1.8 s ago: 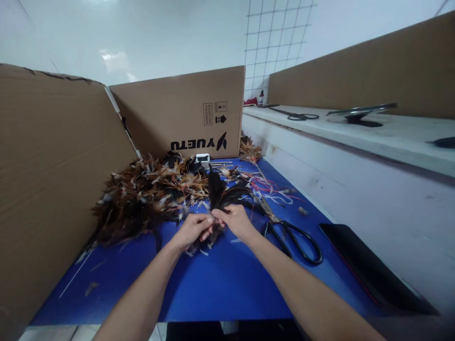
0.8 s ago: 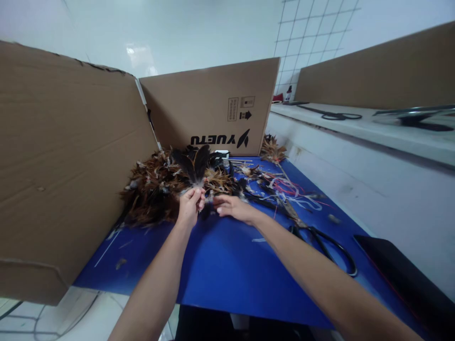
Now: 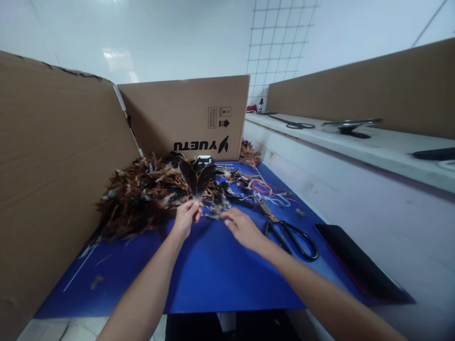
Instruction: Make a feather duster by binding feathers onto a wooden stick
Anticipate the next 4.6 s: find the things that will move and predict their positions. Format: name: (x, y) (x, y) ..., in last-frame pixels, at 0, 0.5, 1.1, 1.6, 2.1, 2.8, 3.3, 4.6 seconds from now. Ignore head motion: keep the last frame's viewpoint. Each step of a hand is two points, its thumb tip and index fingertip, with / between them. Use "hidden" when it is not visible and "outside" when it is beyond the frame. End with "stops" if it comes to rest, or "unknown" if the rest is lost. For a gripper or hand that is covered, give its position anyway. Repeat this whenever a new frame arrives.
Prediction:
bunch of black feathers: (197, 182) (205, 185) (198, 184) (197, 189) (192, 192) (202, 202) (154, 242) (158, 244)
left hand: (201, 201)/(202, 206) (208, 205)/(210, 209) (205, 200)/(207, 205) (204, 204)/(206, 211) (201, 208)/(203, 216) (210, 217)/(210, 226) (175, 263)/(173, 268) (173, 267)/(177, 271)
right hand: (226, 222)/(219, 220) (210, 227)/(207, 220) (210, 214)/(208, 218) (198, 243)/(206, 245) (203, 232)/(213, 238) (205, 234)/(212, 237) (204, 237)/(212, 238) (221, 222)/(215, 219)

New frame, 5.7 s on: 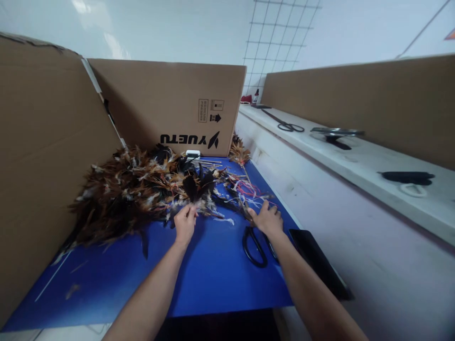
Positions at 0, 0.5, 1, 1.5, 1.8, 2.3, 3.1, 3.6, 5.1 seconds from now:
white string: (226, 220) (226, 220) (226, 220) (226, 220) (226, 220) (226, 220) (212, 209) hidden (227, 210)
red string: (246, 189) (241, 182) (238, 182) (230, 180) (223, 181) (223, 181) (223, 181) (223, 181) (231, 181)
right hand: (251, 208)/(267, 202) (223, 189)/(235, 185) (247, 183)/(254, 183) (227, 193)/(226, 186) (225, 230)/(222, 222) (221, 197)/(221, 193) (215, 212)/(208, 212) unknown

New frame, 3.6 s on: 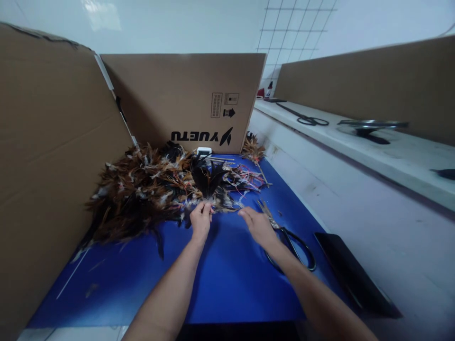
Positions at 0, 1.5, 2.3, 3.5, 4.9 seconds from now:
bunch of black feathers: (208, 181) (207, 181) (209, 182) (226, 192) (228, 192)
white string: hidden (245, 210) (245, 210) (233, 217) (231, 212)
red string: (249, 177) (255, 179) (262, 186) (267, 192) (267, 192)
left hand: (209, 202)/(214, 206) (208, 203)/(213, 207) (210, 203)/(214, 206) (227, 210)/(230, 216) (228, 211)/(231, 218)

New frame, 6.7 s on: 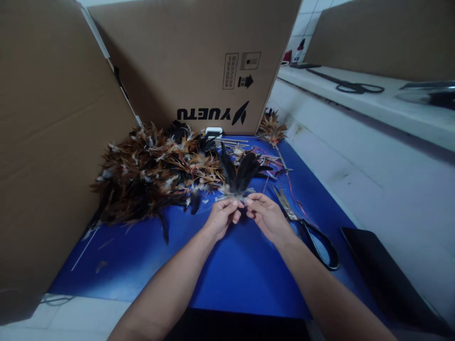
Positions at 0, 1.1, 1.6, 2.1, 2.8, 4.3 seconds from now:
bunch of black feathers: (239, 177) (230, 173) (231, 172) (226, 171) (235, 178) (231, 183)
white string: (243, 201) (245, 200) (242, 203) (244, 199) (250, 198) (250, 209)
left hand: (240, 201)/(243, 207) (233, 197)/(236, 202) (234, 197)/(237, 202) (230, 195)/(233, 200) (239, 203)/(241, 210) (236, 209)/(236, 213)
right hand: (248, 201)/(250, 199) (255, 198)/(256, 195) (247, 205)/(248, 211) (264, 197)/(267, 205) (265, 196)/(265, 198) (264, 198)/(263, 194)

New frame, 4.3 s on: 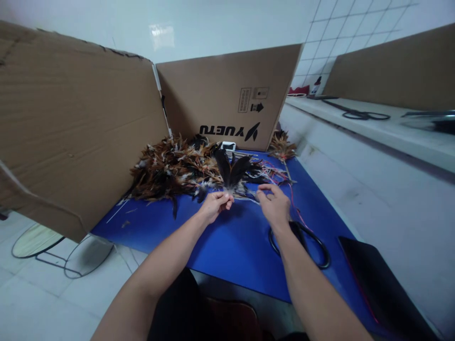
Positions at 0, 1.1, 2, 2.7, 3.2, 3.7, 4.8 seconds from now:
bunch of black feathers: (231, 174) (238, 179) (244, 182) (247, 181) (247, 201) (262, 196) (250, 183)
white string: (245, 198) (236, 202) (233, 202) (231, 197) (235, 197) (236, 201) (234, 197)
left hand: (233, 194)/(233, 200) (236, 199)/(236, 204) (230, 201)/(232, 209) (227, 208)/(230, 210) (230, 206)/(237, 208) (238, 203)/(236, 212) (233, 200)/(237, 206)
right hand: (259, 192)/(259, 189) (239, 202)/(238, 205) (238, 204)/(236, 205) (236, 203)/(235, 204) (237, 199)/(238, 201) (242, 195)/(248, 204) (236, 194)/(239, 203)

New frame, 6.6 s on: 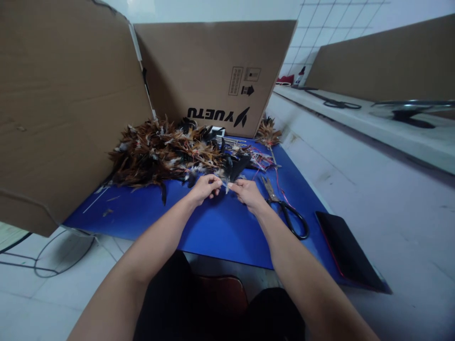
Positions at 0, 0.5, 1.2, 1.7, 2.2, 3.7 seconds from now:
left hand: (224, 183)/(220, 185) (227, 180)/(223, 183) (225, 177)/(221, 180) (226, 177)/(221, 182) (230, 181)/(226, 185) (230, 183)/(228, 191)

